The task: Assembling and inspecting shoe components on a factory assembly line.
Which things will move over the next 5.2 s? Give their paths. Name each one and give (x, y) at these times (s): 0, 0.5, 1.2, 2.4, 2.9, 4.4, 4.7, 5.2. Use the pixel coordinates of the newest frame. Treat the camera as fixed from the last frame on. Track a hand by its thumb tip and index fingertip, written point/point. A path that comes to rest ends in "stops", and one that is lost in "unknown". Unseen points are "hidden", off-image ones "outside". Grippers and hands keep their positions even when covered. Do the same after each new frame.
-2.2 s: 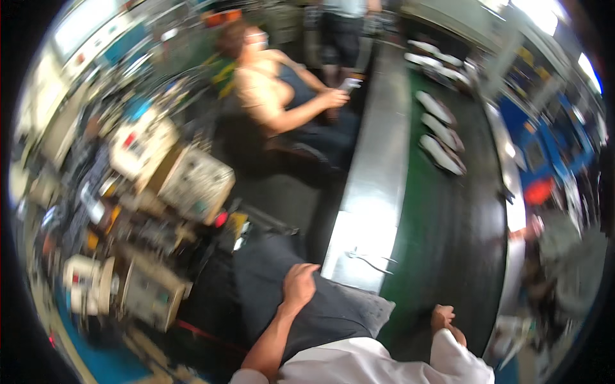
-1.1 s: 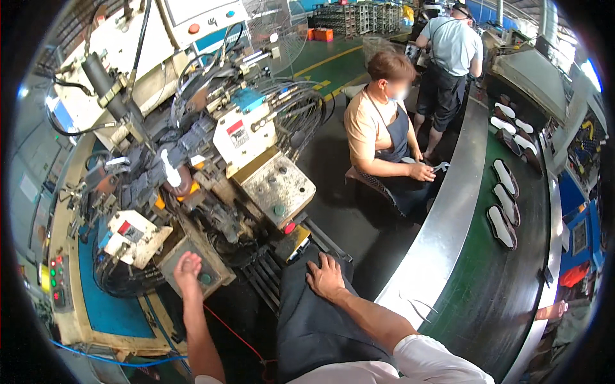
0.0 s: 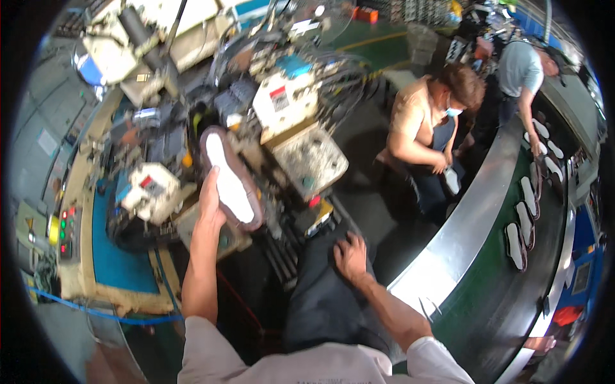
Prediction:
brown shoe with white insole: (231, 179) (275, 241) (262, 298) hidden hidden hidden hidden hidden
brown shoe with white insole: (516, 247) (516, 247) (516, 247) (516, 247) (516, 247) (384, 251) (344, 278) (338, 300)
left hand: (216, 167)/(227, 169) (267, 262)/(269, 226) (270, 309)/(260, 278) (342, 260)/(349, 253) (257, 262)/(260, 259) (385, 271)/(389, 256) (331, 302)/(332, 281) (324, 271)/(327, 260)
right hand: (334, 250)/(337, 240) (293, 264)/(302, 233) (274, 307)/(286, 276) (469, 309)/(468, 310) (500, 297)/(512, 293) (392, 276)/(410, 259) (346, 296)/(357, 277) (339, 280)/(345, 260)

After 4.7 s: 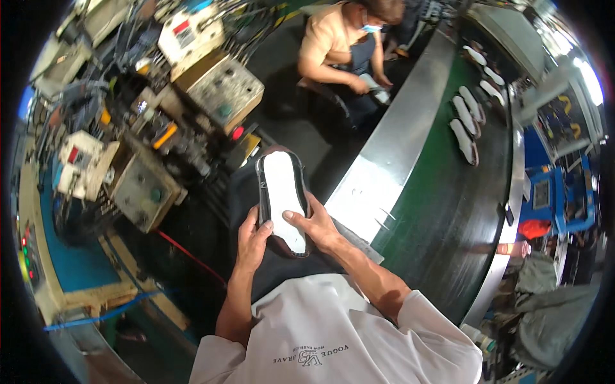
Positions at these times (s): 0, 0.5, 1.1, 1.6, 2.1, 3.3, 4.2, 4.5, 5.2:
brown shoe with white insole: (284, 201) (282, 225) (280, 229) (273, 228) (277, 225) (290, 228) (282, 212) (209, 159) (137, 115)
left hand: (271, 224)/(268, 201) (252, 187)/(255, 176) (255, 191)/(257, 178) (249, 197)/(250, 182) (257, 196)/(257, 178) (270, 197)/(272, 182) (276, 235)/(275, 210) (204, 218)/(211, 192) (248, 242)/(245, 230)
right hand: (285, 213)/(295, 193) (270, 193)/(272, 171) (266, 205)/(272, 176) (274, 205)/(270, 182) (266, 213)/(265, 175) (289, 194)/(280, 177) (302, 262)/(280, 227) (237, 211)/(198, 179) (160, 151)/(144, 126)

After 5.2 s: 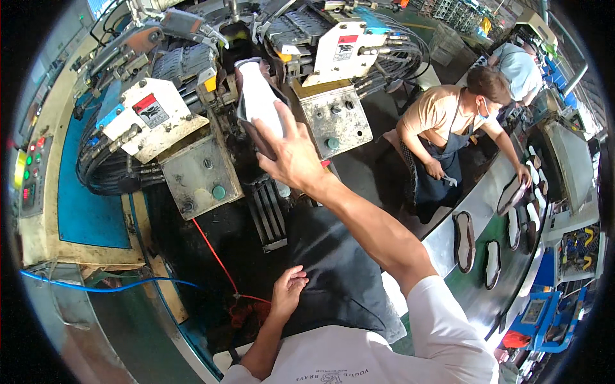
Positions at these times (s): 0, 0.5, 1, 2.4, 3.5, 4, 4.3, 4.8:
brown shoe with white insole: (259, 106) (257, 102) (248, 58) (243, 62) stops
brown shoe with white insole: (464, 242) (464, 242) (464, 242) (464, 234) (352, 286) (352, 284) stops
left hand: (302, 281)/(302, 268) (307, 281)/(309, 271) (320, 257)/(323, 251) (335, 263)/(341, 258) (337, 242)/(335, 230) (340, 246)/(339, 232) (329, 251)/(336, 234) (343, 242)/(346, 231)
right hand: (264, 160)/(259, 121) (261, 147)/(253, 116) (240, 90)/(239, 59) (455, 247)/(469, 238) (339, 261)/(347, 239) (342, 260)/(351, 241) stops

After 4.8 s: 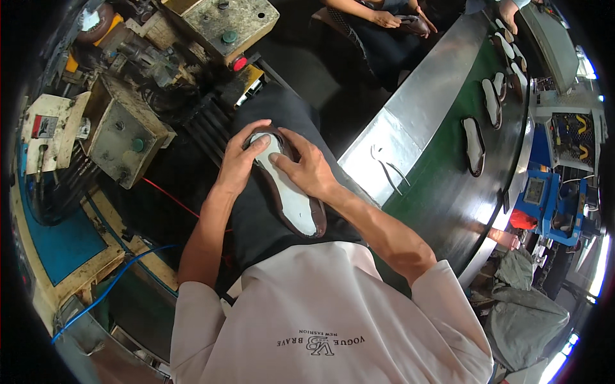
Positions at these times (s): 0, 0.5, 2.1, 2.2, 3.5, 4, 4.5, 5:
brown shoe with white insole: (93, 21) (93, 21) (93, 21) (93, 21) (93, 21) (93, 21) (118, 58) (136, 231)
brown shoe with white insole: (288, 183) (288, 183) (292, 187) (292, 188) (259, 180) (259, 163) (160, 25) (115, 43)
left hand: (267, 140)/(271, 124) (270, 149)/(275, 129) (272, 148)/(276, 128) (272, 148)/(276, 128) (228, 147)/(226, 137) (212, 134)/(216, 128) (107, 63)/(122, 54) (128, 248)/(149, 205)
right hand: (274, 158)/(283, 131) (288, 141)/(280, 128) (286, 165)/(285, 137) (283, 168)/(285, 137) (291, 228)/(265, 204) (291, 214)/(268, 190) (194, 86)/(162, 51) (135, 88)/(115, 61)

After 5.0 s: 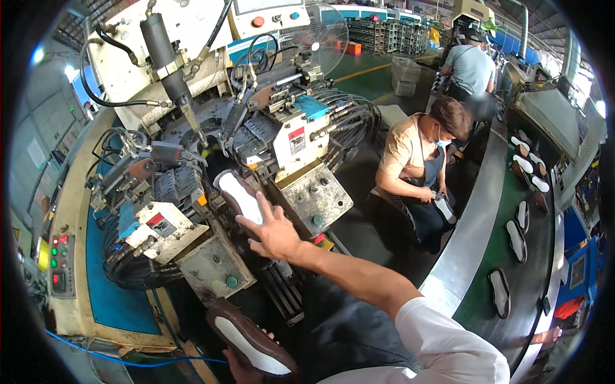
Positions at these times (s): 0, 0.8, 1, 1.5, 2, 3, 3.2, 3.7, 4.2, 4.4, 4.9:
brown shoe with white insole: (252, 343) (289, 334) (289, 325) (275, 301) (300, 332) hidden hidden hidden hidden hidden hidden
brown shoe with white insole: (243, 201) (228, 179) (221, 170) stops
brown shoe with white insole: (500, 293) (500, 293) (500, 293) (500, 293) (500, 293) (500, 293) (495, 297) (485, 306) (439, 306) (394, 318) (363, 340)
left hand: (223, 350)/(251, 328) (273, 333)/(295, 325) (272, 321)/(294, 317) (263, 303)/(276, 294) (291, 342)/(297, 320) (263, 336)/(263, 330) (286, 326)/(287, 319) (308, 315)/(306, 307) (418, 289)/(412, 266) (362, 299)/(362, 277) (334, 303)/(333, 297)
right hand: (254, 243)/(241, 215) (229, 215)/(221, 187) (220, 202)/(214, 174) (220, 205)/(213, 174) (292, 286)/(289, 281) (447, 309)/(447, 305) (489, 318)/(500, 310) (479, 312)/(490, 305) (418, 320)/(423, 306) (383, 330)/(385, 312) (350, 313)/(350, 295)

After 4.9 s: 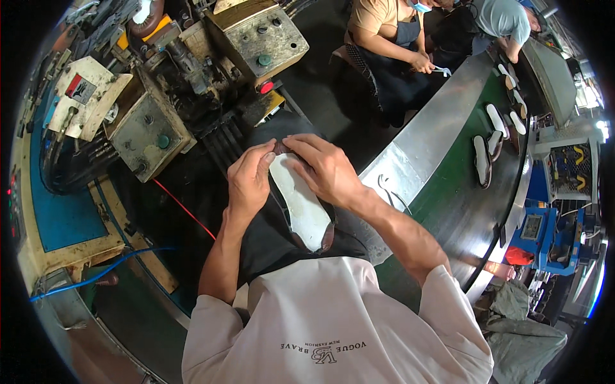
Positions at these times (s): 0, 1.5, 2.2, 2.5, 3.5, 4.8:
brown shoe with white insole: (301, 200) (304, 187) (321, 184) (327, 188) (315, 189) (310, 138)
left hand: (271, 153)/(270, 145) (277, 179)/(283, 151) (297, 161)/(307, 142) (286, 155)/(295, 147) (313, 215)/(300, 191) (190, 100)/(199, 98)
right hand: (291, 167)/(292, 142) (312, 234)/(316, 184) (298, 175)/(300, 140) (312, 163)/(312, 142) (323, 205)/(333, 171) (332, 208)/(320, 178)

